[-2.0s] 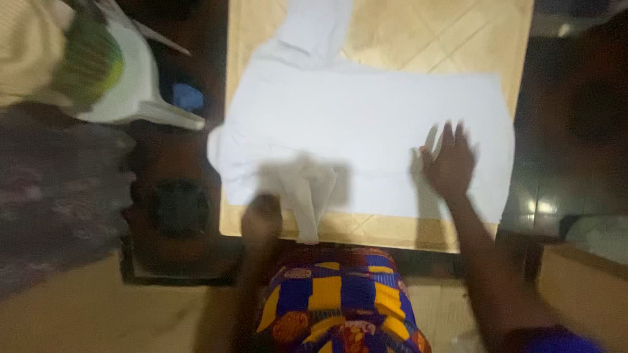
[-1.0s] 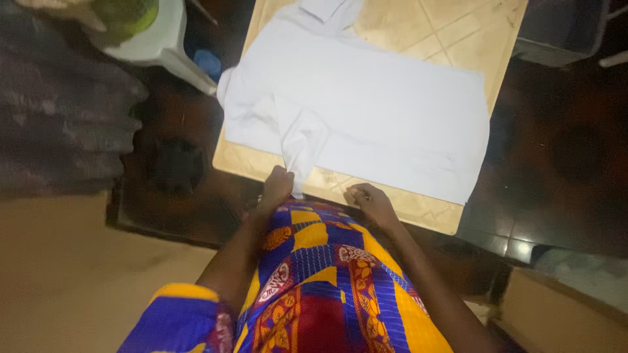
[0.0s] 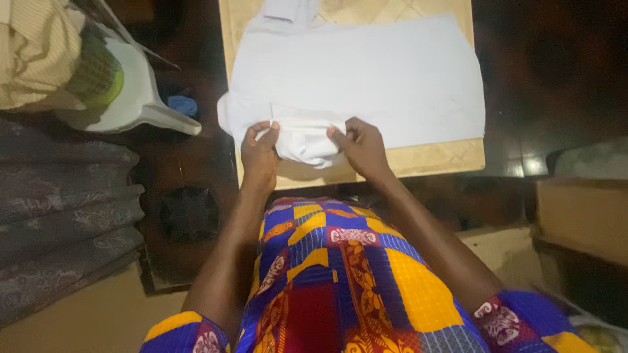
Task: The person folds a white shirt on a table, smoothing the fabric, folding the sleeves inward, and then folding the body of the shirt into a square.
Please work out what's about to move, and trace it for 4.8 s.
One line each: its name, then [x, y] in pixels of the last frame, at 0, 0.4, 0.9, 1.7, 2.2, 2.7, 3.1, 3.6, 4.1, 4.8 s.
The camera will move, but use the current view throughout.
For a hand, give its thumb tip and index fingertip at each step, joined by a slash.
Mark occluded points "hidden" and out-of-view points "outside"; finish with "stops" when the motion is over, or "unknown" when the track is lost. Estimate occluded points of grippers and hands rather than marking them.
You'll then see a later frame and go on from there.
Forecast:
white shirt: [351, 88] [356, 81] [354, 93] [342, 76] [329, 60] [340, 60] [327, 67] [335, 66] [324, 59] [332, 54]
left hand: [276, 125]/[273, 124] [317, 154]/[319, 150] [281, 130]/[286, 137] [308, 157]/[302, 153] [307, 155]/[306, 152] [281, 138]/[284, 138] [280, 139]/[272, 125] [277, 134]/[272, 125] [270, 99]/[288, 107] [266, 97]/[286, 106]
right hand: [329, 132]/[342, 144] [346, 112]/[348, 123] [320, 160]/[318, 144] [321, 161]/[322, 147] [316, 155]/[313, 151] [333, 119]/[323, 97] outside [343, 15]/[346, 11] [320, 35]/[323, 23] [337, 41]/[331, 17]

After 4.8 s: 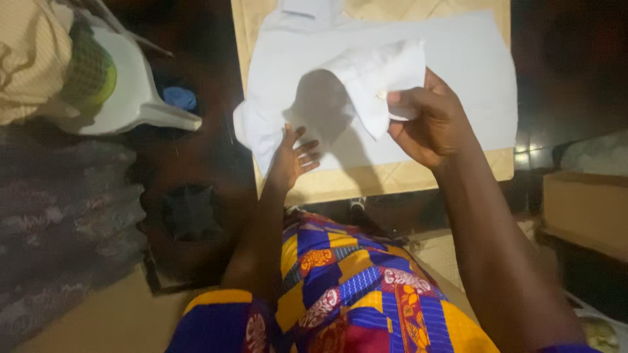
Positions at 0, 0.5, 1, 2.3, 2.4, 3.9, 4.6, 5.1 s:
white shirt: [371, 94] [368, 87] [376, 75] [372, 79] [373, 82] [369, 90] [375, 77] [369, 75]
left hand: [285, 127]/[304, 131] [304, 110]/[293, 98] [314, 88]/[308, 83] [288, 127]/[323, 127] [285, 129]/[324, 128] [280, 155]/[272, 159] [413, 119]/[402, 89] [300, 131]/[286, 105]
right hand: [392, 95]/[382, 65] [405, 55]/[403, 37] [429, 25]/[419, 4] [386, 117]/[375, 101] [399, 139]/[388, 123] [497, 112]/[509, 100] [414, 119]/[428, 84] [409, 116]/[423, 85]

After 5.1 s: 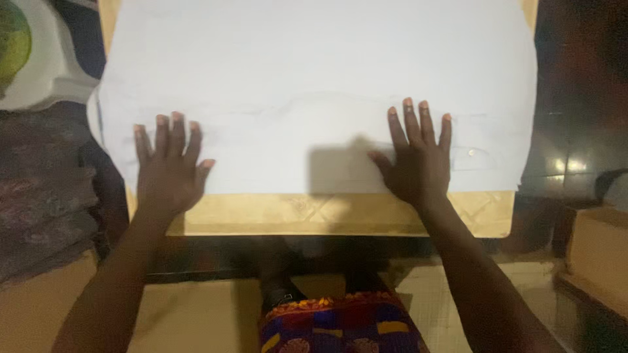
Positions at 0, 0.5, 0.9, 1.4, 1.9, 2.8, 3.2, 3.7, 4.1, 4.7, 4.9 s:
white shirt: [316, 88] [316, 91] [311, 89] [310, 90] [314, 84] [311, 92] [332, 94] [317, 93] [312, 93] stops
left hand: [213, 161]/[194, 121] [358, 171]/[359, 129] [361, 153]/[354, 108] [339, 159]/[332, 114] [298, 151]/[282, 109] [255, 155]/[237, 113] [263, 155]/[247, 110] [199, 192]/[184, 152] [253, 195]/[224, 150] [256, 181]/[240, 141] [253, 179]/[237, 140]
right hand: [370, 153]/[396, 109] [376, 154]/[397, 108] [398, 158]/[427, 111] [428, 156]/[468, 104] [441, 148]/[471, 105] [448, 143]/[474, 105] [271, 160]/[283, 113] [257, 159]/[268, 99] [257, 154]/[273, 95] [303, 166]/[319, 113] [385, 173]/[409, 124]

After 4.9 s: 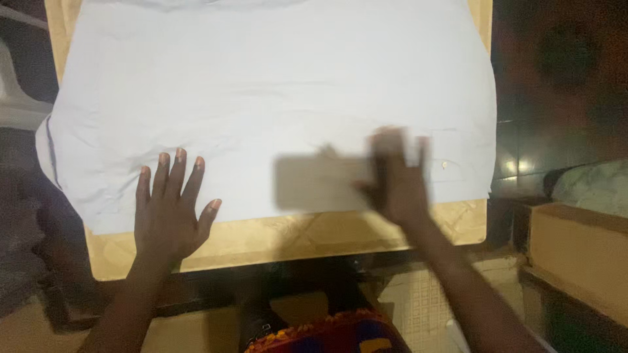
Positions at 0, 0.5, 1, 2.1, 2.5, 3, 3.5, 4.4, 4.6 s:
left hand: [216, 200]/[196, 160] [211, 207]/[189, 165] [214, 206]/[190, 165] [237, 226]/[213, 185] [238, 243]/[217, 197] [238, 237]/[217, 202] [308, 192]/[306, 176] [303, 135]/[291, 92] [300, 132]/[287, 92]
right hand: [352, 185]/[372, 136] [407, 175]/[441, 136] [402, 171]/[436, 134] [375, 206]/[387, 171] [406, 218]/[410, 192] [428, 206]/[427, 191] [367, 194]/[368, 164] [340, 143]/[356, 87] [355, 111]/[362, 59]

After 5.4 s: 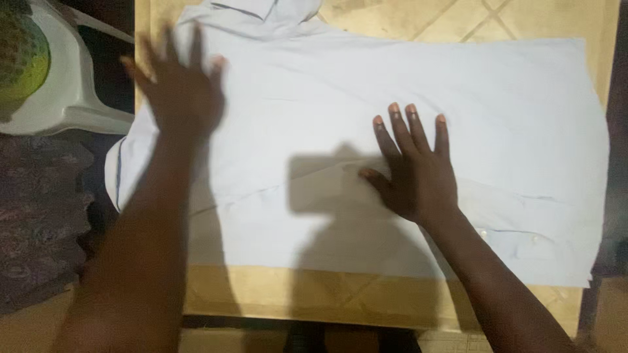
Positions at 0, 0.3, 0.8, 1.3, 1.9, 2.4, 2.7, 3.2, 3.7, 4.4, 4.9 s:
white shirt: [358, 152] [358, 149] [340, 156] [340, 156] [366, 167] [370, 209] [367, 207] [368, 205] [375, 206] [365, 216] [372, 219]
left hand: [223, 62]/[194, 26] [172, 38]/[159, 33] [307, 114]/[298, 93] [318, 83]/[299, 32] [207, 33]/[188, 23] [207, 177]/[192, 154] [216, 159]/[202, 133] [272, 58]/[249, 55] [253, 342]/[238, 309] [287, 174]/[269, 149] [284, 167]/[256, 139]
right hand: [362, 175]/[380, 119] [357, 173]/[378, 117] [351, 161]/[372, 118] [553, 87]/[596, 53] [539, 67]/[540, 52] [554, 181]/[550, 165] [541, 202]/[538, 188] [477, 199]/[488, 186] [469, 193]/[480, 179] [607, 216]/[619, 234] outside

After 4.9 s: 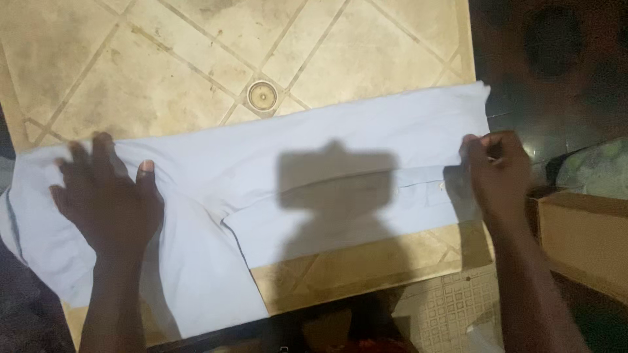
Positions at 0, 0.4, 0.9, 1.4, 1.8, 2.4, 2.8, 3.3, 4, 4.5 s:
white shirt: [270, 191] [261, 194] [264, 182] [262, 191] [262, 191] [262, 191] [257, 182] [277, 180] [225, 191] [229, 191]
left hand: [146, 165]/[97, 143] [281, 180]/[279, 174] [278, 193]/[279, 185] [290, 166]/[261, 118] [298, 169]/[260, 120] [193, 159]/[139, 120] [5, 160]/outside outside [113, 294]/[129, 313] [74, 294]/[79, 300]
right hand: [474, 141]/[482, 146] [403, 152]/[402, 141] [438, 157]/[438, 146] [297, 168]/[314, 113] [412, 109]/[462, 69] [292, 149]/[312, 96] [300, 144]/[320, 92] [311, 142]/[327, 89] outside outside

